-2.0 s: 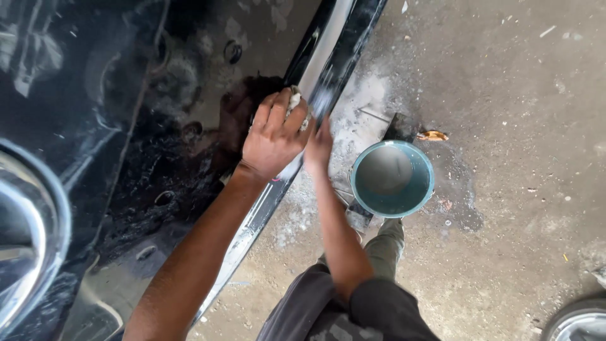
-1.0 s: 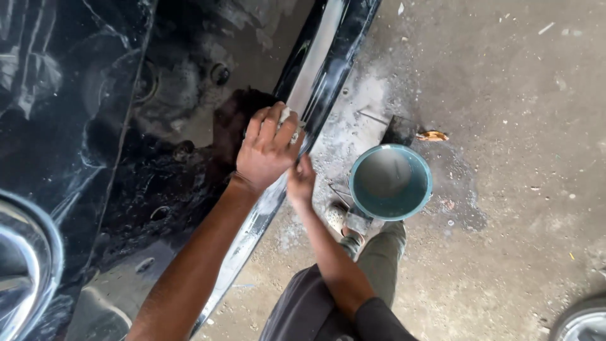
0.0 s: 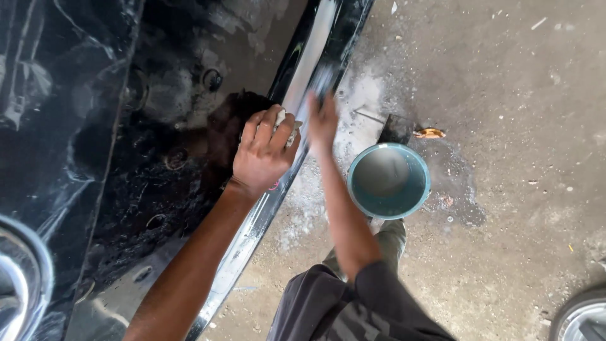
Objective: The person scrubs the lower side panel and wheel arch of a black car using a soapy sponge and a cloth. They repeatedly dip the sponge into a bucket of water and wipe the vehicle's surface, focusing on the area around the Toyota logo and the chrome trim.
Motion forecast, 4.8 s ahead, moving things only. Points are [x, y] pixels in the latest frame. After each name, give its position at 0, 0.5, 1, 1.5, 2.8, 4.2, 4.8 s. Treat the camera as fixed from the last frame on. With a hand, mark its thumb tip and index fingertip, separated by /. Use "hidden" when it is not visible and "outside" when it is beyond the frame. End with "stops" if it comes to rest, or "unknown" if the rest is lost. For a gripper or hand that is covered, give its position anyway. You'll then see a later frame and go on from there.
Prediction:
crumpled off-white cloth: [283, 124] [284, 120] [286, 117] [285, 118] [282, 115] [285, 111] [289, 112]
long speckled black sanding block: [315, 102] [320, 92] [320, 92] [323, 89] [280, 189] [297, 154] [324, 90]
right hand: [312, 96]/[314, 94] [317, 87]/[318, 95] [314, 87]/[316, 96] [317, 82]/[320, 89] [280, 169]/[287, 155] [294, 143]/[296, 133] [316, 98]/[319, 101]

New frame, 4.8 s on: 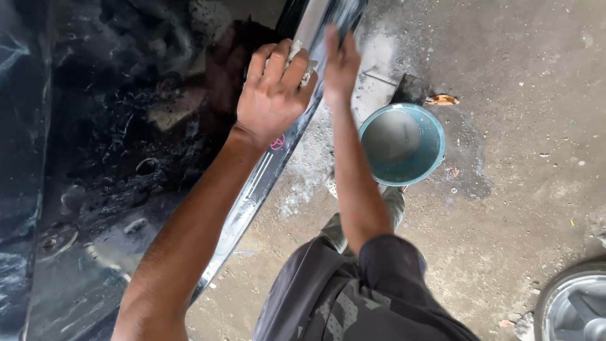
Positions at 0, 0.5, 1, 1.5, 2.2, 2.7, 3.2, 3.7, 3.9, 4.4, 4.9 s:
crumpled off-white cloth: [297, 60] [292, 57] [294, 60] [289, 62] [285, 63] [285, 59] [282, 62] stops
long speckled black sanding block: [334, 43] [328, 43] [330, 42] [330, 38] [289, 136] [283, 146] [281, 146] [282, 142] [324, 45] [326, 38] [333, 19]
right hand: [325, 51]/[328, 56] [318, 50]/[318, 55] [322, 37]/[325, 49] [324, 30]/[326, 45] [284, 126]/[294, 108] [282, 131]/[292, 114] [278, 129]/[283, 118] [281, 129]/[289, 112] [318, 45]/[315, 56] [317, 41]/[319, 52] [328, 16]/[325, 17]

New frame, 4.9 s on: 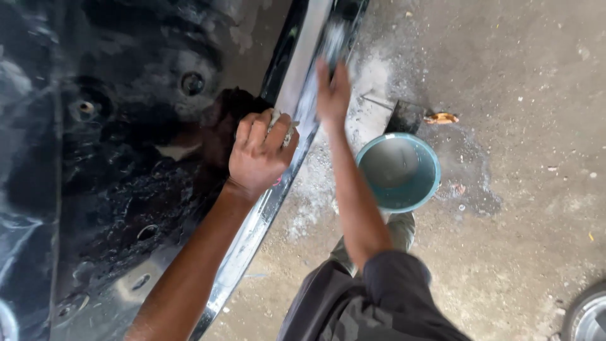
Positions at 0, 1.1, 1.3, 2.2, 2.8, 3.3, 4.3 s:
long speckled black sanding block: [327, 68] [309, 101] [280, 177] [300, 120] [279, 184] [281, 178] [281, 172]
right hand: [321, 66]/[320, 66] [306, 99]/[308, 91] [280, 162]/[290, 143] [297, 110]/[308, 96] [280, 167]/[285, 152] [276, 174]/[287, 155] [280, 160]/[282, 159]

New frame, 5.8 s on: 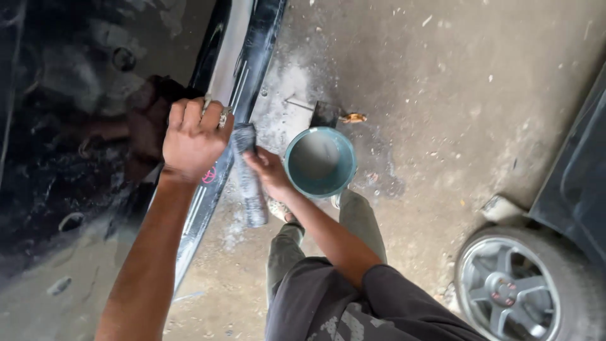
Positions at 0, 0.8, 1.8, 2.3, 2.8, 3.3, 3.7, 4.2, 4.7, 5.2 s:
crumpled off-white cloth: [212, 110] [210, 153] [161, 165] [163, 168] [177, 205] [304, 207] [325, 192] [341, 177] [344, 174] [346, 174]
long speckled black sanding block: [250, 174] [366, 178] [369, 196] [377, 175] [346, 195] [325, 202] [343, 196] [356, 183] [360, 183] [361, 183]
left hand: [224, 122]/[224, 114] [218, 144]/[190, 148] [161, 151]/[153, 153] [157, 162]/[152, 166] [172, 204]/[161, 199] [283, 206]/[286, 191] [218, 128]/[226, 99] [169, 135]/[190, 96] [159, 180]/[172, 160] [192, 115]/[203, 79]
right hand: [246, 153]/[243, 153] [357, 156]/[351, 159] [360, 174]/[356, 171] [371, 154]/[367, 151] [332, 175]/[329, 168] [310, 201]/[307, 182] [333, 189]/[329, 177] [348, 172]/[346, 157] [354, 169]/[350, 158] [356, 169]/[353, 158]

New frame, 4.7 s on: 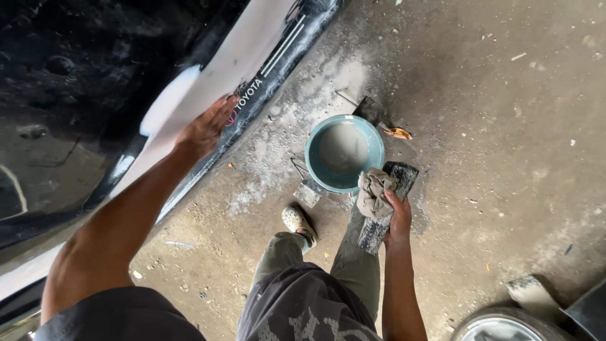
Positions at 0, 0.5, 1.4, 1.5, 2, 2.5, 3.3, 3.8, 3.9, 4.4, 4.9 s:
crumpled off-white cloth: [375, 193] [376, 194] [376, 199] [376, 200] [373, 204] [345, 183] [334, 181] [255, 52] [240, 15] [254, 3] outside
long speckled black sanding block: [388, 208] [388, 208] [389, 212] [389, 214] [386, 219] [381, 221] [394, 211] [293, 118] [288, 105] [288, 92] [262, 107]
left hand: [192, 128]/[211, 114] [250, 77]/[274, 45] [228, 103]/[252, 78] [228, 104]/[250, 83] [241, 104]/[265, 82] [349, 183]/[349, 171] [326, 176]/[331, 178] [248, 93]/[291, 63] [245, 71]/[262, 50] [253, 42]/[274, 32] [259, 43]/[284, 31]
right hand: [388, 191]/[387, 179] [389, 193]/[388, 180] [391, 198]/[391, 186] [390, 199]/[390, 187] [387, 203]/[387, 191] [397, 200]/[383, 192] [409, 191]/[389, 185] [298, 101]/[300, 89] [294, 87]/[296, 80] [298, 75]/[295, 73] [268, 92]/[271, 97]

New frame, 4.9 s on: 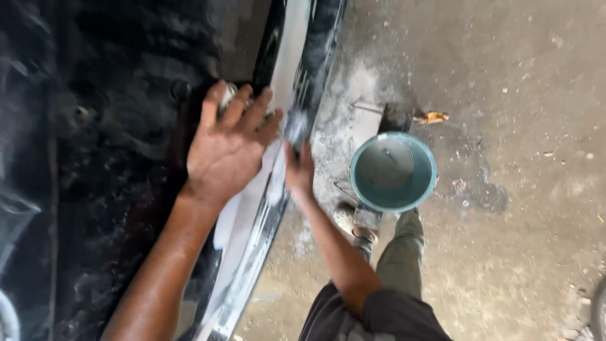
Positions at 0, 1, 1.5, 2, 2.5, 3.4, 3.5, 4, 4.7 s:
crumpled off-white cloth: [239, 102] [249, 110] [251, 111] [252, 107] [251, 109] [253, 107] [256, 107] stops
long speckled black sanding block: [288, 155] [291, 145] [299, 121] [286, 160] [275, 183] [279, 173] [295, 117] [297, 110] [274, 184]
left hand: [258, 133]/[274, 111] [260, 135]/[276, 109] [272, 131]/[274, 114] [274, 128]/[274, 119] [271, 125]/[270, 120] [274, 123]/[271, 122] stops
right hand: [288, 142]/[292, 142] [290, 130]/[294, 136] [297, 115]/[297, 118] [285, 149]/[289, 144] [275, 168]/[280, 157] [277, 160]/[290, 142] [293, 104]/[295, 100] [296, 97]/[298, 101] [276, 167]/[281, 158]

